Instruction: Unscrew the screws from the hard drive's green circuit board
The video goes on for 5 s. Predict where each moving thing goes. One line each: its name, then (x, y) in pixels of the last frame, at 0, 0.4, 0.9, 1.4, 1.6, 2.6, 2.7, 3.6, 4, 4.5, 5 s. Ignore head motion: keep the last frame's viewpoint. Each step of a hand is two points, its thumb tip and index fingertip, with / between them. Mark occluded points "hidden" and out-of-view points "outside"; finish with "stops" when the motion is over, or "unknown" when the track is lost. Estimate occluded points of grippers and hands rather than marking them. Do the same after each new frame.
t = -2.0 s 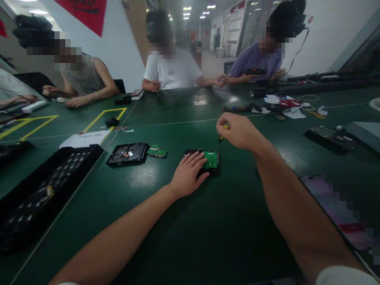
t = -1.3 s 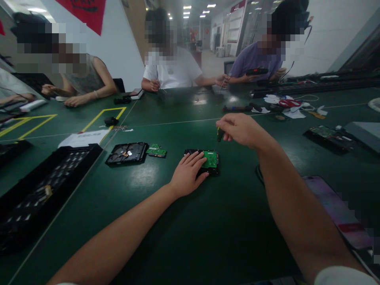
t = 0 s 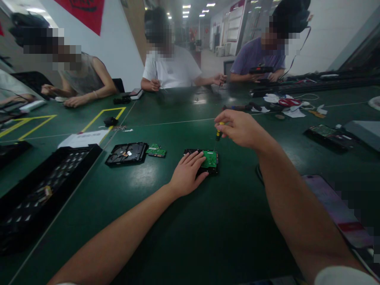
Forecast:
right hand: (216, 127)/(214, 125) (214, 128)/(219, 127) (213, 130)/(219, 128) (217, 128)/(218, 126) (214, 129)/(219, 127) (217, 127)/(219, 125) (217, 127)/(219, 125) (215, 130)/(218, 128) (216, 129)/(211, 127) (217, 127)/(216, 126) (214, 125)/(225, 126)

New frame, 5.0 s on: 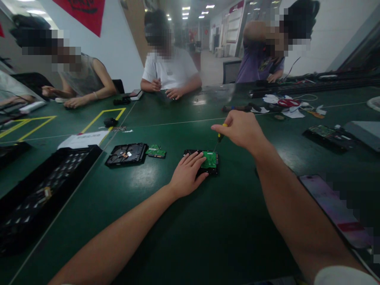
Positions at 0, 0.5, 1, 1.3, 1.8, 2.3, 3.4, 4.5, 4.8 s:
right hand: (214, 126)/(224, 127) (211, 123)/(215, 130) (209, 116)/(212, 135) (208, 117)/(211, 139) (211, 121)/(211, 134) (210, 120)/(214, 129) (209, 122)/(214, 130) (212, 122)/(218, 128) (210, 124)/(217, 130)

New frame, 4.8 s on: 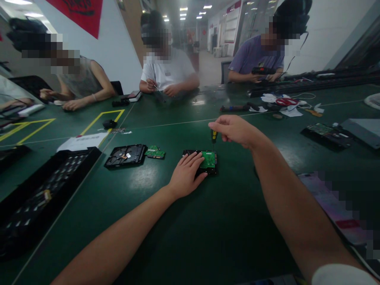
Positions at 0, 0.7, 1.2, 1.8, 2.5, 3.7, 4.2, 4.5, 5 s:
right hand: (206, 125)/(214, 130) (208, 126)/(215, 130) (208, 129)/(214, 131) (209, 125)/(206, 130) (209, 125)/(221, 128) (214, 133)/(212, 127) (216, 134)/(212, 127) (213, 132)/(215, 129) (212, 132)/(217, 131)

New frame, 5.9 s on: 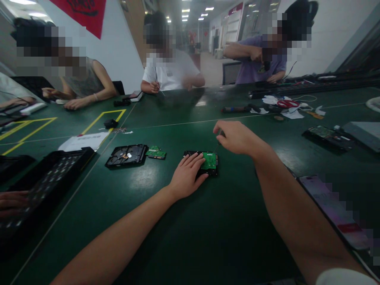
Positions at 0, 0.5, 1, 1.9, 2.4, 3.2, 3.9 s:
right hand: (219, 136)/(215, 133) (215, 136)/(219, 133) (221, 134)/(221, 133) (218, 137)/(215, 130) (215, 136)/(211, 131) (215, 136)/(215, 128) (214, 128)/(215, 126)

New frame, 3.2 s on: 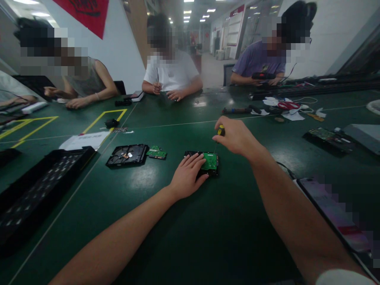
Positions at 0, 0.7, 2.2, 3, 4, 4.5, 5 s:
right hand: (216, 137)/(216, 129) (216, 129)/(216, 127) stops

